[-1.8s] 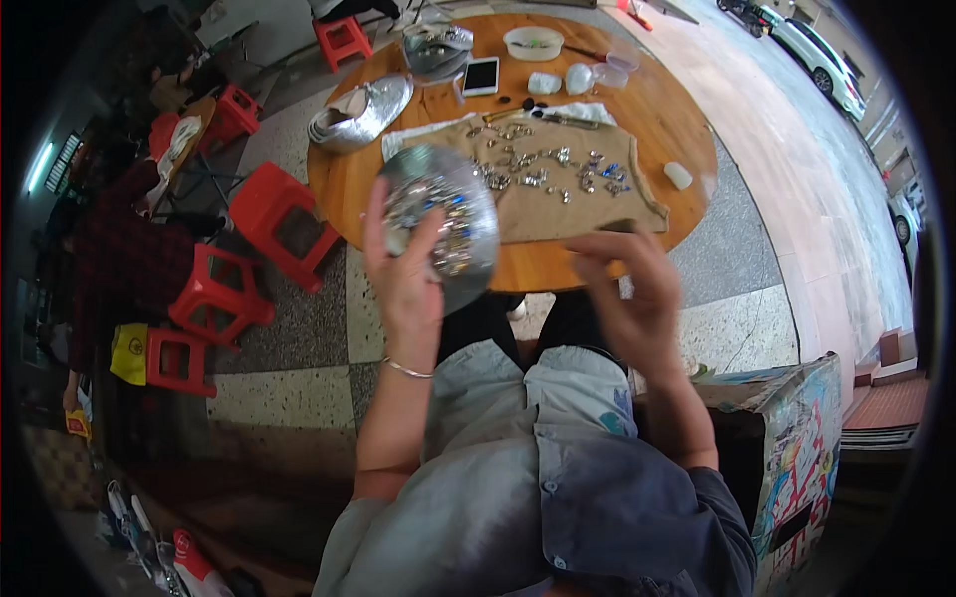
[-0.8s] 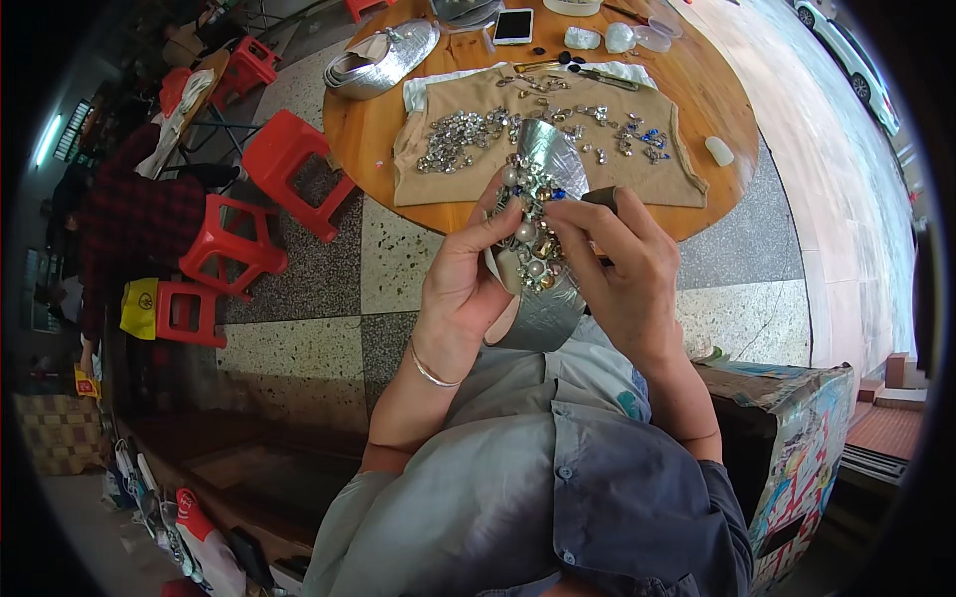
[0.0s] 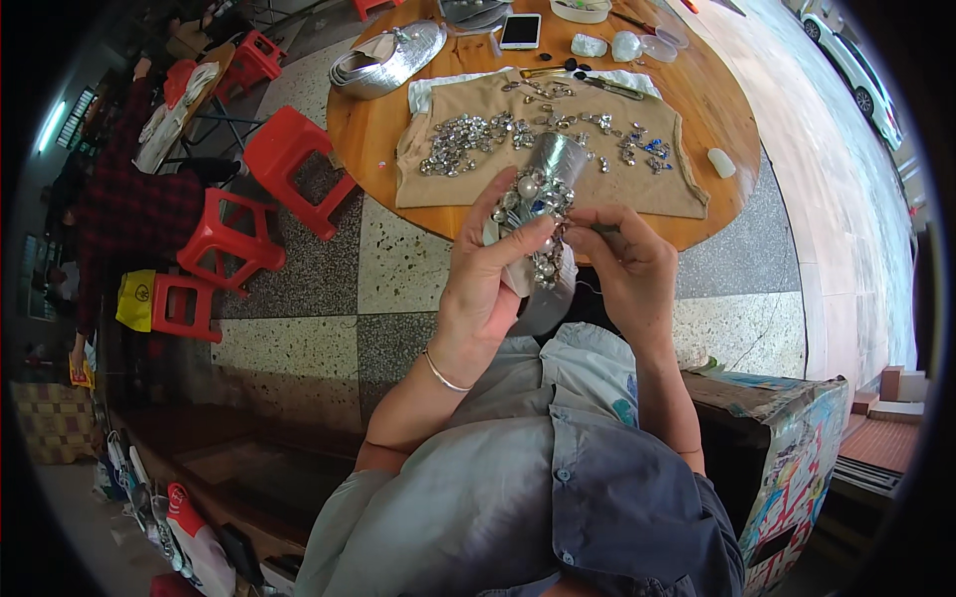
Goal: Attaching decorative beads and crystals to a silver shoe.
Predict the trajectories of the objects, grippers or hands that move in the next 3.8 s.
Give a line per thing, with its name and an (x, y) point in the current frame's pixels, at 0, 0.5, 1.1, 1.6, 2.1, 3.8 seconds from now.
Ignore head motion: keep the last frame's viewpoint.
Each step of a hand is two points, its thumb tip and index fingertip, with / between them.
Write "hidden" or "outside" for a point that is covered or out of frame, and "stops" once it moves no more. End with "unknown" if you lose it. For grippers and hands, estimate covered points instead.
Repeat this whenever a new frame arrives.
beaded silver shoe upper: (542, 209) (534, 212) (551, 225) (563, 257) (550, 242) (382, 207)
threaded sewing needle: (565, 222) (567, 229) (572, 240) (573, 242) hidden hidden
left hand: (545, 227)/(519, 173) (557, 232)/(508, 173) (558, 241)/(521, 180) (554, 238)/(552, 202) (550, 237)/(535, 202) (393, 196)/(358, 157)
right hand: (574, 233)/(579, 220) (575, 234)/(582, 222) (575, 248)/(582, 237) (581, 246)/(593, 239) (583, 242)/(592, 227) (848, 247)/(847, 227)

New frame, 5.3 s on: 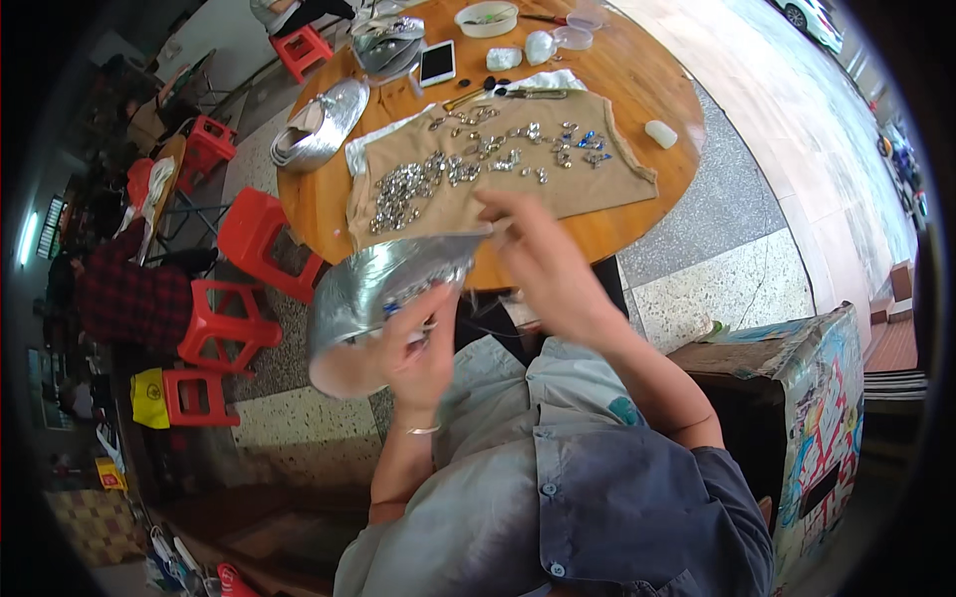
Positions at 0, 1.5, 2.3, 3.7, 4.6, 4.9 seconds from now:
beaded silver shoe upper: (385, 296) (313, 284) (502, 290) (420, 317) (435, 243) (457, 193)
left hand: (455, 303)/(447, 295) (293, 301)/(267, 256) (505, 316)/(479, 225) (413, 327)/(395, 279) (450, 243)/(429, 188) (488, 187)/(444, 137)

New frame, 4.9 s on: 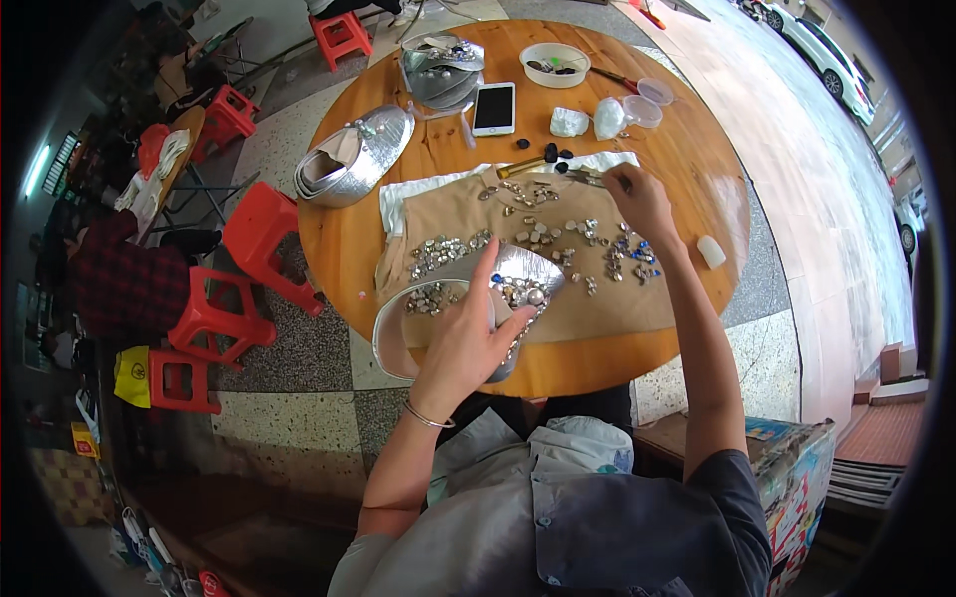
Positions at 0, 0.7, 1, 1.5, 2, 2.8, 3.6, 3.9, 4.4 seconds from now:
beaded silver shoe upper: (493, 298) (469, 279) stops
black flower ornament: (551, 152) (552, 144) (553, 248) (533, 299) (540, 307) stops
left hand: (529, 312)/(493, 243) (524, 303)/(519, 282) (524, 268)/(536, 262) (517, 304)/(529, 294) (521, 312)/(533, 302) (531, 319)/(539, 312) stops
right hand: (609, 179)/(613, 180) (562, 154)/(569, 152) (584, 252)/(576, 239) (561, 329)/(559, 311) (568, 329)/(562, 310) (565, 322)/(559, 316) (565, 341)/(565, 329) stops

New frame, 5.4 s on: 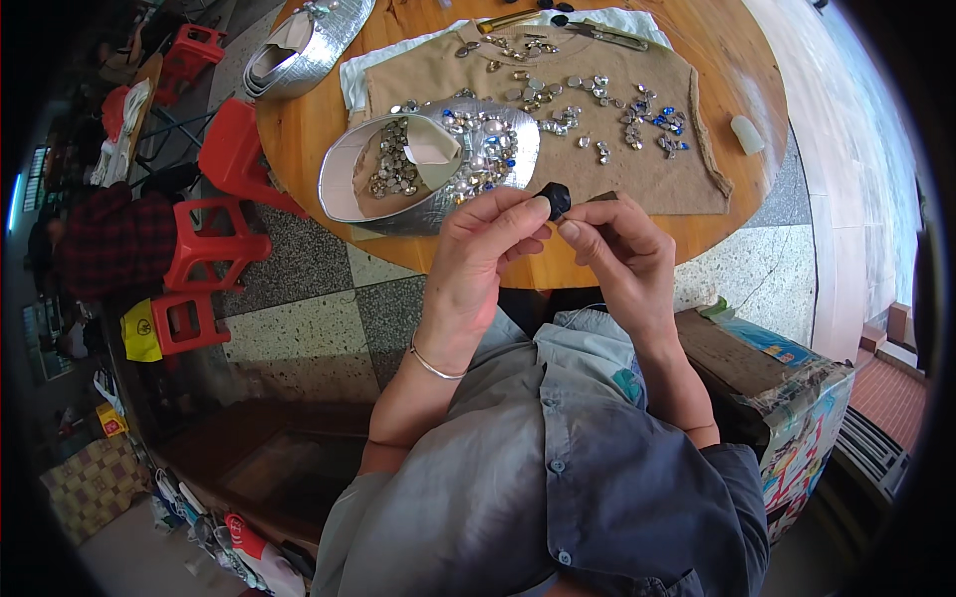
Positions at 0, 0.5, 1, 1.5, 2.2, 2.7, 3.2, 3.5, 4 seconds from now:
left hand: (529, 206)/(538, 199) (530, 204)/(538, 200) (549, 214)/(549, 212) (544, 210)/(545, 206) (553, 215)/(548, 212) (551, 211)/(544, 202) (551, 208)/(546, 202) (562, 226)/(562, 216) (553, 213)/(543, 207)
right hand: (568, 229)/(565, 217) (571, 232)/(564, 221) (574, 229)/(574, 222) (579, 224)/(576, 219) (574, 223)/(573, 213) (572, 228)/(569, 215) (573, 228)/(577, 208) (577, 230)/(602, 209) (577, 219)/(560, 181)

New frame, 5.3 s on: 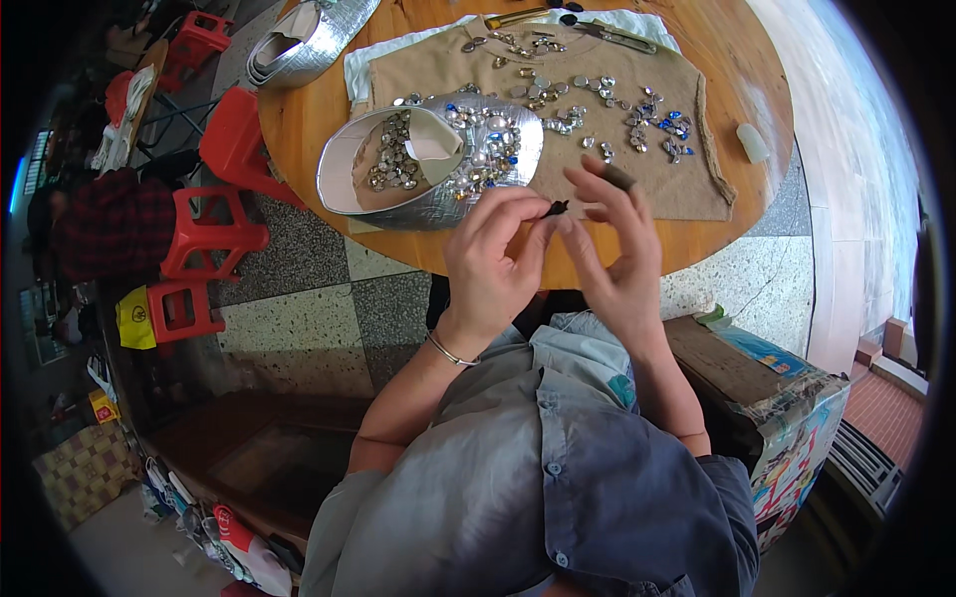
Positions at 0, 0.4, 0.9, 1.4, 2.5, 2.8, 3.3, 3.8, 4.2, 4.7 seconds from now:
beaded silver shoe upper: (447, 154) (447, 154) (447, 154) (447, 154) (441, 249) (447, 299) (457, 323) (454, 310) (457, 317) (492, 304)
black flower ornament: (556, 209) (567, 241) hidden hidden hidden hidden hidden hidden hidden hidden
threaded sewing needle: (571, 210) (576, 237) hidden hidden (656, 196) (605, 248) (513, 335) (515, 339) hidden hidden
left hand: (548, 217)/(541, 205) (553, 256)/(550, 243) (480, 305)/(474, 296) (427, 169)/(419, 148) (437, 243)/(440, 196) (477, 303)/(461, 251) (500, 348)/(486, 302) (502, 342)/(489, 303) (507, 332)/(508, 304) (473, 304)/(485, 260)
right hand: (578, 225)/(578, 179) (603, 230)/(605, 221) unknown

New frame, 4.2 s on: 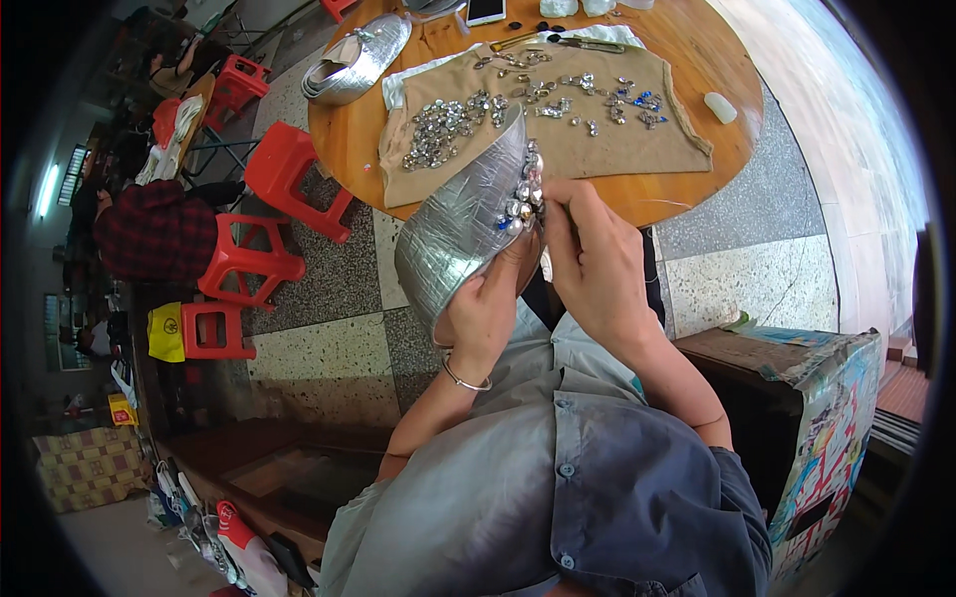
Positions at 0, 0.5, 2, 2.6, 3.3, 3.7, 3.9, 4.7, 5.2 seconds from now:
beaded silver shoe upper: (475, 221) (502, 198) (299, 253) (341, 237) (462, 214) (478, 222) (478, 220) (512, 236) (475, 233)
black flower ornament: hidden hidden (281, 251) (339, 220) (503, 207) (514, 207) (517, 217) (506, 239) (420, 226)
left hand: (518, 234)/(518, 218) (487, 200)/(495, 172) (258, 232)/(275, 216) (300, 217)/(314, 197) (453, 193)/(474, 193) (466, 198)/(490, 197) (469, 201)/(491, 196) (460, 203)/(495, 184) (418, 217)/(448, 195)
right hand: (549, 211)/(550, 193) (676, 165)/(659, 149) (906, 277)/(903, 286) (859, 188)/(856, 166) (520, 204)/(520, 201) (542, 211)/(535, 188) (541, 229)/(528, 204) (607, 215)/(584, 196) (543, 276)/(532, 276)

